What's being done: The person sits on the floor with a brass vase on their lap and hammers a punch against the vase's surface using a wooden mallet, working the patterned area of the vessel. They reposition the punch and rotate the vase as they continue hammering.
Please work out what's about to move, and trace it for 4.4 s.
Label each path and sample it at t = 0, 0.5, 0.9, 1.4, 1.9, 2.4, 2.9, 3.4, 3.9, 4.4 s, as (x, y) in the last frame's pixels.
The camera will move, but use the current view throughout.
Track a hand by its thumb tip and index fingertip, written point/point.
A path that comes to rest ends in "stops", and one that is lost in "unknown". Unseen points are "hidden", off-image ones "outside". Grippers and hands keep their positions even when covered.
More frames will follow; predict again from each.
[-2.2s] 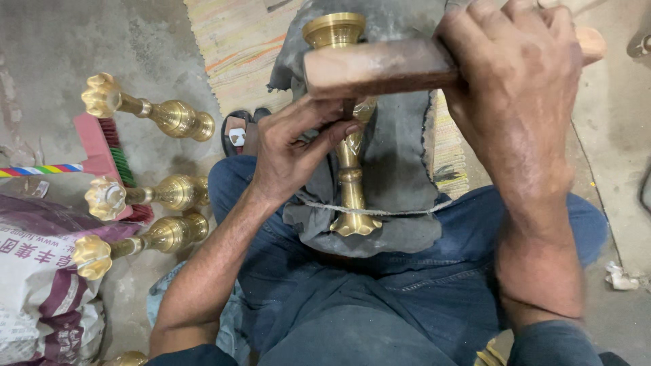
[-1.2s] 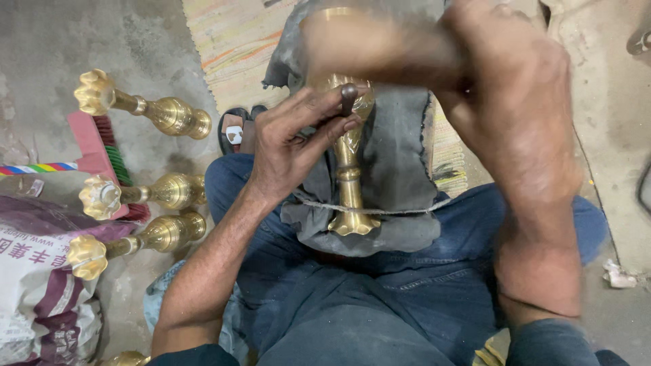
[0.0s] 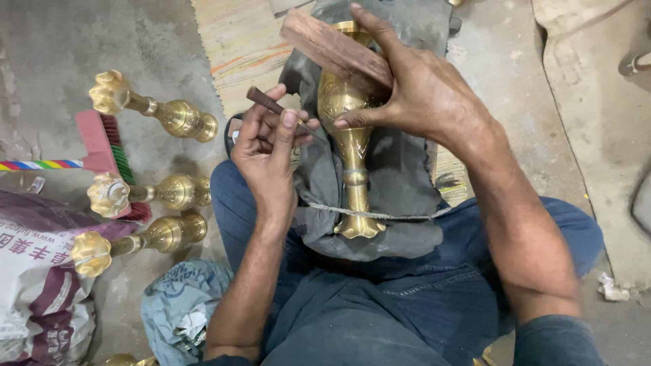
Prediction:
wooden mallet: (361, 66) (378, 67) (440, 80) (463, 83) (457, 86) (436, 86) (435, 69) (433, 91) (443, 86) (431, 77)
metal punch: (282, 111) (340, 125) (347, 120) (349, 130) (348, 127) (348, 128) (347, 117) (349, 125) (349, 122) (349, 117)
engraved brass vase: (351, 127) (347, 112) (356, 124) stops
left hand: (290, 114)/(279, 89) (355, 136)/(344, 113) (361, 138)/(347, 118) (360, 136)/(345, 117) (359, 137)/(344, 115) (357, 136)/(345, 117) (359, 134)/(348, 105) (358, 133)/(343, 115) (357, 135)/(342, 108) (357, 134)/(343, 109)
right hand: (344, 129)/(364, 8) (356, 121)/(363, 14) (445, 79)/(436, 46) (476, 68)/(482, 36) (461, 81)/(476, 56) (459, 99)/(462, 78) (464, 84)/(456, 66) (461, 99)/(459, 79) (447, 81)/(452, 59) (448, 94)/(452, 68)

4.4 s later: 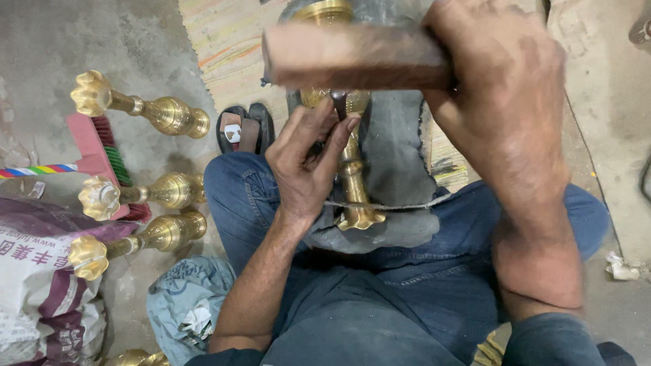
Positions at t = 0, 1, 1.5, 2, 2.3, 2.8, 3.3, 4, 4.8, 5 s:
wooden mallet: (422, 59) (437, 63) (435, 61) (418, 67) (422, 45) (426, 69) (425, 66) (418, 53) (481, 24) (430, 57)
right hand: (441, 75)/(443, 47) (453, 65)/(458, 49) (443, 57)/(443, 34) (437, 69)/(438, 48) (424, 71)/(440, 39) (436, 67)/(442, 46) (433, 69)/(441, 45) (422, 68)/(433, 42) (430, 62)/(450, 42) (435, 63)/(446, 42)

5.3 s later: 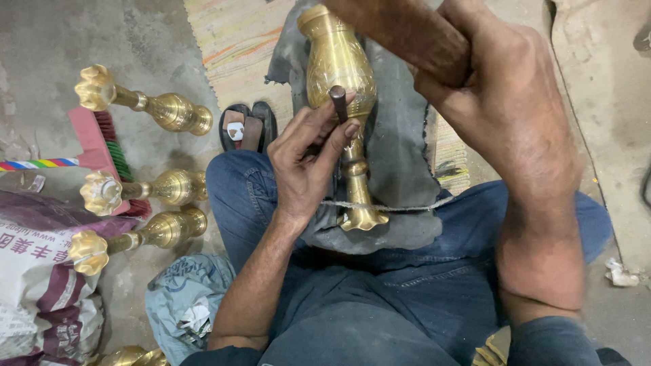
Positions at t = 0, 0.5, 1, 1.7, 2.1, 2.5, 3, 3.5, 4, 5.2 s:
wooden mallet: (432, 43) (433, 71) (427, 70) (423, 57) (438, 45) (450, 55) (451, 56) (443, 48) (436, 38) (441, 45)
metal punch: (340, 105) (342, 112) (326, 113) (342, 100) (344, 92) (344, 97) (343, 97) (343, 88) (346, 87) (347, 92)
left hand: (352, 130)/(342, 97) (352, 130)/(339, 105) (344, 128)/(338, 114) (350, 116)/(338, 96) (352, 115)/(338, 87) (349, 112)/(338, 81) (349, 112)/(338, 85) (349, 112)/(342, 80) (351, 115)/(342, 82) (353, 119)/(348, 83)
right hand: (423, 74)/(442, 36) (440, 66)/(446, 45) (437, 72)/(446, 54) (432, 66)/(431, 36) (455, 69)/(460, 40) (464, 65)/(466, 45) (456, 57)/(464, 39) (448, 62)/(462, 38) (445, 67)/(457, 37) (442, 67)/(455, 30)

